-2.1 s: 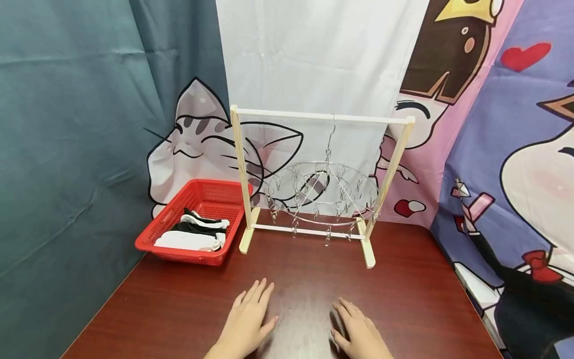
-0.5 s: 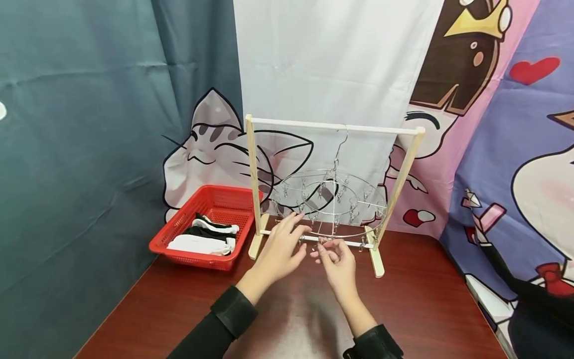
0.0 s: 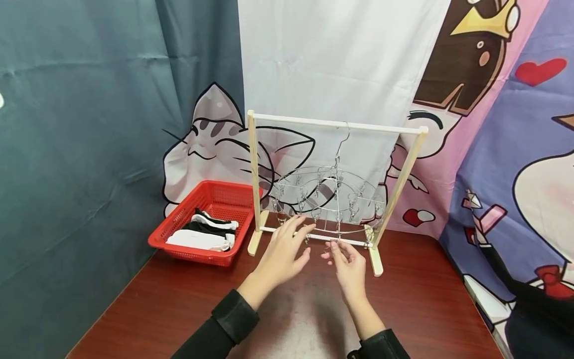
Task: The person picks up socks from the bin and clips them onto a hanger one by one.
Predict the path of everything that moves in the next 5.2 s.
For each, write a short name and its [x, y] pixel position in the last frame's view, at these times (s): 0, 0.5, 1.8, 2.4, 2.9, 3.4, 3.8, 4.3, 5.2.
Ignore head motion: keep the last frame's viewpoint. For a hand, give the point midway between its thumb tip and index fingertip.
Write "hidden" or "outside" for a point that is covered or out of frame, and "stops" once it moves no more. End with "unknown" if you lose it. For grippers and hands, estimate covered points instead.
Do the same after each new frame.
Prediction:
red plastic basket: [207, 222] [207, 222] [191, 242] stops
white sock: [198, 239] [198, 239] [168, 267] [199, 254] [210, 246] [298, 281] [299, 286] [307, 281] [346, 270]
left hand: [302, 237] [220, 257] [201, 275] [202, 248] [202, 222] [293, 255] [310, 263] [311, 258] [294, 228]
right hand: [325, 242] [327, 245] [330, 252] [327, 251] [329, 252] [320, 247] [322, 246] [321, 249] [353, 248]

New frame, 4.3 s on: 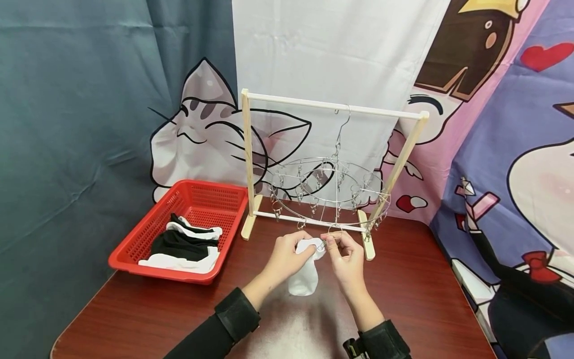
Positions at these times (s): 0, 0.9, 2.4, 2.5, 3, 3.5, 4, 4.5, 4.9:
round metal clip hanger: [329, 193] [332, 188] [322, 185] [322, 185] [328, 188] stops
white sock: [306, 271] [344, 260] [350, 238] stops
white sock: [192, 231] [192, 231] [192, 231] [192, 231] [183, 228] [204, 229] [212, 213] [248, 245] [292, 269]
left hand: [307, 246] [291, 216] [297, 220] [281, 211] [204, 236] [207, 240] [204, 214] [259, 223] [294, 248]
right hand: [317, 237] [349, 236] [329, 238] [330, 239] [331, 240] [330, 241] [330, 242] [324, 242] [318, 241]

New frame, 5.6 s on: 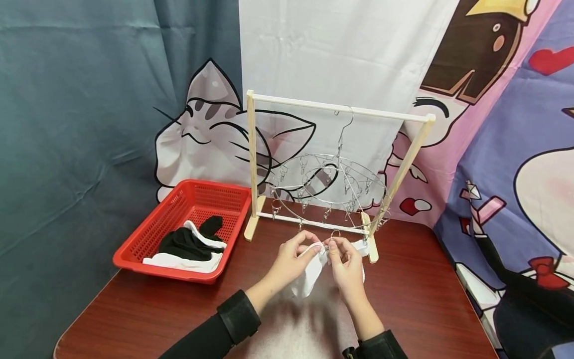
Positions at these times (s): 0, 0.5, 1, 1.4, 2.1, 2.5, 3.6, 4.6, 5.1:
round metal clip hanger: [330, 191] [329, 188] [316, 186] [323, 190] [325, 191] [326, 191] [326, 192] [327, 191] [325, 182]
white sock: [310, 271] [332, 267] [342, 241] stops
black sock: [211, 227] [211, 227] [211, 227] [211, 227] [211, 227] [213, 222] [298, 270] [322, 265] [327, 253]
left hand: [314, 245] [291, 217] [309, 228] [314, 231] [268, 210] [213, 237] [300, 250] [292, 220] [289, 213]
right hand: [322, 242] [343, 239] [323, 243] [328, 241] [325, 237] [321, 241] [312, 239] [330, 243] [335, 244]

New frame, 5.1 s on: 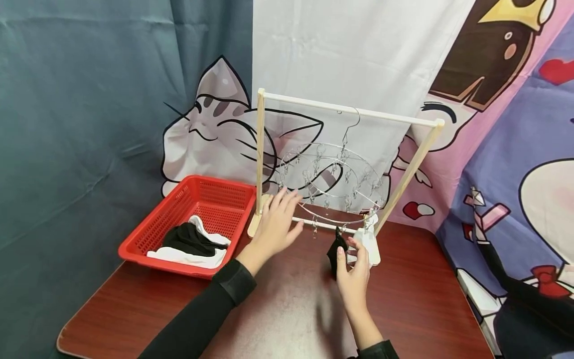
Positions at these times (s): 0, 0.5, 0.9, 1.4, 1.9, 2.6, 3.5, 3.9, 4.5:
black sock: [337, 253] [370, 252] stops
white sock: [207, 232] [207, 232] [207, 232] [207, 232] [212, 244] [227, 228] [328, 271] [327, 269] [346, 256]
left hand: [295, 213] [303, 223] [317, 232] [245, 221] [215, 248] [229, 218] [318, 249] [305, 229] [297, 223]
right hand: [339, 245] [322, 238] [325, 235] [332, 242] [327, 247] [326, 248] [327, 243] [330, 239] [340, 241]

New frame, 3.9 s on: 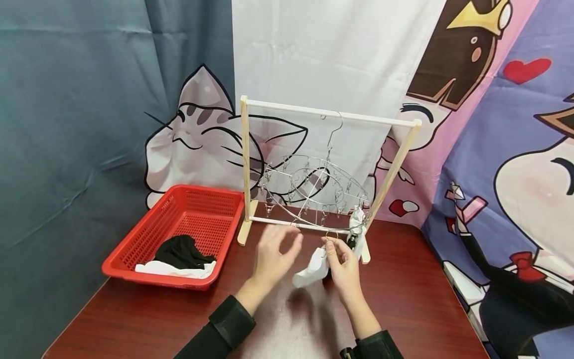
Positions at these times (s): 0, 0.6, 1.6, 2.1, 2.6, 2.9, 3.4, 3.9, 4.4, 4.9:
white sock: [313, 268] [330, 254] [346, 244] stops
black sock: [183, 250] [183, 250] [183, 250] [183, 244] [191, 245] [213, 235] [298, 266] [310, 264] [311, 265] [323, 274]
left hand: [293, 232] [285, 226] [274, 218] [196, 253] [201, 251] [206, 221] [284, 241] [303, 249] [290, 217] [284, 223]
right hand: [319, 241] [328, 242] [312, 242] [312, 245] [314, 245] [314, 246] [310, 242] [313, 243] [319, 240] [330, 239]

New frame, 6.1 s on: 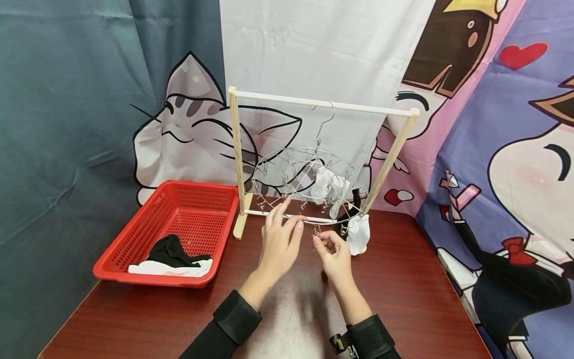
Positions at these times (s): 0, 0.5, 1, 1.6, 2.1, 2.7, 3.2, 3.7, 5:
black sock: [175, 251] [175, 251] [171, 249] [197, 233] [281, 253] [311, 266] [307, 259] [317, 256] [349, 249]
left hand: [296, 221] [280, 212] [195, 254] [188, 222] [272, 238] [304, 244] [292, 224] [279, 212] [308, 232]
right hand: [307, 239] [307, 240] [310, 241] [310, 240] [307, 239] [310, 238] [307, 234] [327, 231] [306, 230]

